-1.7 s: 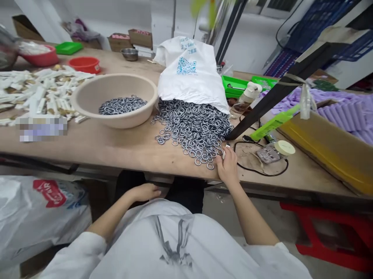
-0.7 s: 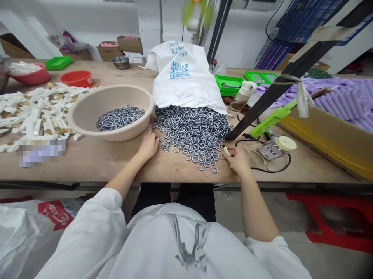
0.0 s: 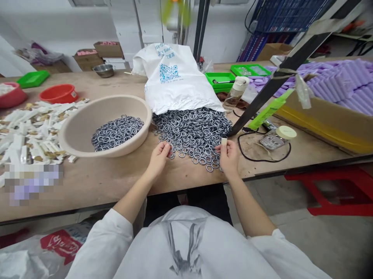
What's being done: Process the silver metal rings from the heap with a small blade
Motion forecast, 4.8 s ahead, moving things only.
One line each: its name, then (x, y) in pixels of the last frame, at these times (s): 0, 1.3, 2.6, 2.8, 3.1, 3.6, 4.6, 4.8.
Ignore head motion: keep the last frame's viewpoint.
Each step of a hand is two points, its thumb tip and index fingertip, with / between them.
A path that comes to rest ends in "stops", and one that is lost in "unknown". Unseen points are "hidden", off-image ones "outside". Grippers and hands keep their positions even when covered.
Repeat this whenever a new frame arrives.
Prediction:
small blade with cream handle: (224, 142) (181, 168) (178, 162) (174, 162) (172, 168) (177, 161) (176, 159) (173, 165)
small bunch of silver metal rings: (168, 147) (178, 166) (169, 166) (169, 172) (167, 170) (175, 175) (168, 168) (168, 170)
left hand: (170, 144)/(170, 149) (179, 162)/(176, 174) (170, 163)/(170, 170) (171, 163)/(171, 171) (168, 163)/(168, 173) (175, 169)/(174, 180) (167, 163)/(168, 168) (169, 164)/(170, 170)
right hand: (222, 144)/(221, 144) (183, 166)/(187, 174) (166, 168)/(171, 166) (170, 161)/(171, 164) (174, 167)/(179, 175) (177, 162)/(183, 171) (167, 161)/(172, 164) (166, 169)/(169, 164)

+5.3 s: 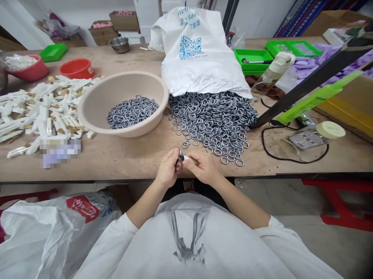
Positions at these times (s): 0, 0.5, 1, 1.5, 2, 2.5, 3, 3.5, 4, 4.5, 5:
small blade with cream handle: (185, 158) (187, 153) (183, 144) (187, 150) (184, 157) (189, 142) (188, 141) (188, 147) (188, 146) (185, 159) (187, 137)
small bunch of silver metal rings: (178, 159) (182, 159) (168, 163) (179, 158) (176, 161) (177, 165) (168, 163) (177, 163) (178, 165) (178, 164) (173, 166)
left hand: (183, 150)/(177, 158) (186, 156)/(181, 166) (171, 155)/(173, 154) (181, 152)/(181, 159) (180, 151)/(177, 159) (182, 158)/(179, 168) (171, 152)/(173, 156) (182, 151)/(182, 158) (184, 151)/(181, 162) (182, 151)/(179, 161) (179, 158)/(181, 160)
right hand: (185, 161)/(185, 164) (188, 152)/(193, 160) (186, 147)/(186, 147) (180, 152)/(181, 153) (184, 158)/(185, 164) (186, 146)/(188, 144) (182, 142)/(184, 146) (182, 149)/(181, 149) (182, 150)/(182, 151) (183, 162)/(192, 167) (188, 141)/(189, 138)

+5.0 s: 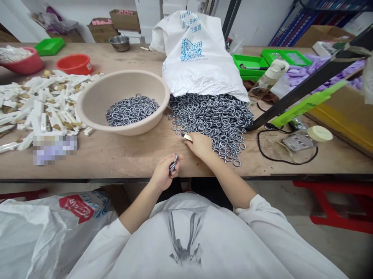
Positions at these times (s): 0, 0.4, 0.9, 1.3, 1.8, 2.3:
small blade with cream handle: (186, 137) (186, 138) (184, 148) (186, 144) (182, 156) (183, 156)
small bunch of silver metal rings: (173, 165) (167, 159) (177, 159) (179, 161) stops
left hand: (180, 157)/(180, 159) (171, 148)/(172, 152) (179, 145)/(179, 155) (183, 147)/(180, 159) (178, 146)/(177, 158) (179, 147)/(177, 161)
right hand: (187, 142)/(189, 139) (187, 142)/(186, 142) (179, 151)/(180, 148) (183, 148)/(182, 148) (181, 156)/(186, 161) (183, 157)/(189, 163)

